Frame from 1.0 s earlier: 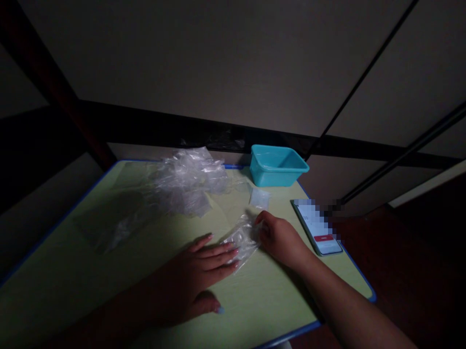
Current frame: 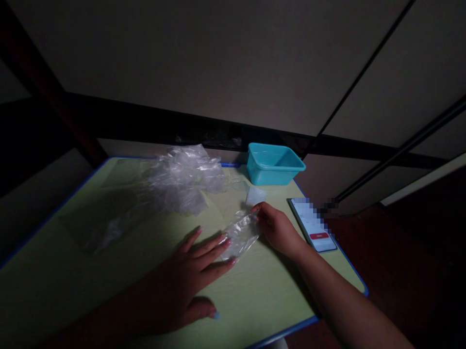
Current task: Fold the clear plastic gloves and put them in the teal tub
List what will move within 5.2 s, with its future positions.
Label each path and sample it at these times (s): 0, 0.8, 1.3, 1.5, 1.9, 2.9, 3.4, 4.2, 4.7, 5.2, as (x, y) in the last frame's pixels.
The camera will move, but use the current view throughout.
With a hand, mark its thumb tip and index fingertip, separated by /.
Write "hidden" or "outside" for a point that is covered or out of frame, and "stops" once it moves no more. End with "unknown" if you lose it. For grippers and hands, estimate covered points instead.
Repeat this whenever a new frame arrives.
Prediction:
clear plastic glove: (240, 238) (236, 235) (236, 234) (237, 231) (236, 232) (231, 238) (244, 253) stops
left hand: (210, 310)/(237, 263) (212, 310)/(237, 263) (214, 308)/(237, 264) (216, 310)/(238, 264) (213, 310)/(235, 265) (214, 312)/(237, 261) (211, 334)/(240, 283) (214, 330)/(240, 279) (216, 328)/(240, 278) (215, 323)/(238, 277)
right hand: (259, 221)/(252, 216) (253, 220)/(248, 216) (258, 218)/(247, 215) (261, 214)/(251, 208) (242, 293)/(225, 244) (242, 263)/(231, 230) (254, 223)/(257, 217) (250, 232)/(245, 232) (253, 234)/(249, 239) (260, 234)/(252, 240)

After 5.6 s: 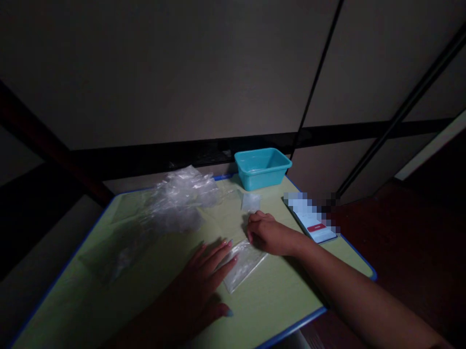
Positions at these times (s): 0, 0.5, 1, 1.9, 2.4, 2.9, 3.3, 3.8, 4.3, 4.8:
clear plastic glove: (243, 264) (247, 260) (240, 262) (240, 266) (238, 268) (240, 268) (241, 254) (254, 244) (256, 243) (253, 245)
left hand: (230, 312)/(240, 262) (235, 284)/(247, 250) (228, 271)/(236, 250) (233, 266)/(218, 265) (231, 261)/(225, 250) (231, 261)/(230, 261) (239, 251)/(242, 263) (248, 235)/(248, 223) (246, 251)/(239, 243) (246, 253)/(240, 238)
right hand: (256, 240)/(251, 244) (252, 243)/(244, 235) (249, 286)/(237, 242) (248, 283)/(238, 239) (247, 284)/(236, 242) (248, 282)/(238, 238) (247, 291)/(236, 242) (248, 294)/(237, 242) (251, 302)/(235, 239) (251, 303)/(239, 242)

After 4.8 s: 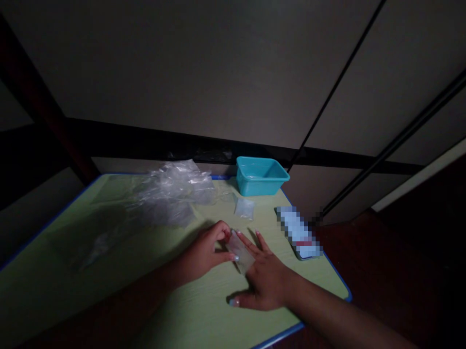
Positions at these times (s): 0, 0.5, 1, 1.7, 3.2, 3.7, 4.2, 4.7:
clear plastic glove: (241, 251) (241, 251) (244, 252) (246, 256) (237, 264) (238, 264) stops
left hand: (233, 258)/(229, 242) (235, 258)/(241, 229) (236, 260)/(242, 231) (232, 253)/(243, 233) (235, 323)/(247, 289) (240, 303)/(241, 287) (238, 284)/(237, 250) (236, 277)/(238, 238)
right hand: (231, 311)/(227, 245) (251, 285)/(237, 249) (251, 252)/(254, 262) (261, 253)/(259, 262) (238, 283)/(234, 243) (229, 280)/(222, 244) (229, 287)/(222, 248) (245, 256)/(241, 225)

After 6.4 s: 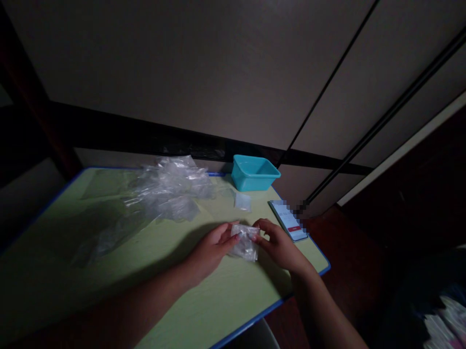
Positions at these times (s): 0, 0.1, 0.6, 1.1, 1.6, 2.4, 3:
clear plastic glove: (245, 241) (246, 238) (250, 223) (237, 232) (236, 229) stops
right hand: (251, 235)/(252, 238) (253, 230)/(255, 234) (261, 215)/(263, 221) (243, 228)/(244, 232) (242, 228)/(239, 235) (247, 233)/(234, 251) (241, 233)/(236, 238)

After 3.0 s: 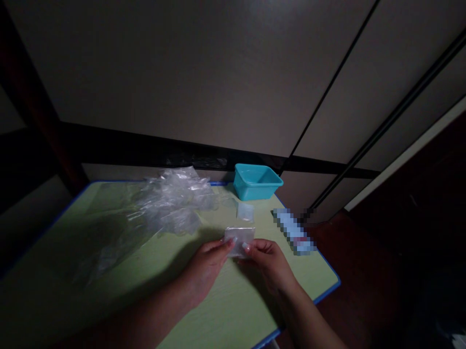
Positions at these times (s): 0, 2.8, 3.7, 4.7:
clear plastic glove: (239, 241) (255, 185) (251, 191) (253, 191)
right hand: (244, 248)/(240, 252) (254, 187)/(260, 193) (246, 189)/(244, 186) (247, 188)/(247, 180)

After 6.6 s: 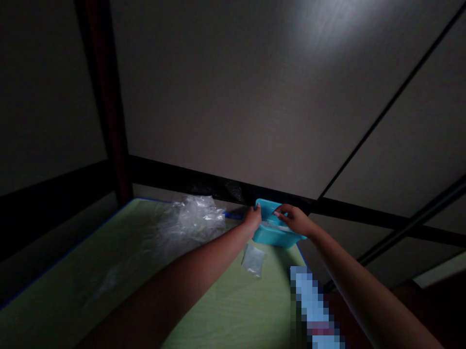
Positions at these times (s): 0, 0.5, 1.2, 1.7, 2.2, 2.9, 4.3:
clear plastic glove: (195, 215) (199, 213) (228, 186) (201, 200) (214, 229) (223, 304) outside
left hand: (263, 205)/(260, 202) (193, 205)/(191, 197) (208, 190)/(209, 184) (207, 173)/(207, 172) (206, 185)/(197, 197) (183, 298)/(185, 286) (181, 319)/(158, 326)
right hand: (276, 213)/(274, 217) (223, 246)/(218, 239) (218, 271)/(216, 265) (227, 284)/(225, 277) (254, 313)/(242, 247) (250, 270)/(253, 273) (235, 287)/(235, 289)

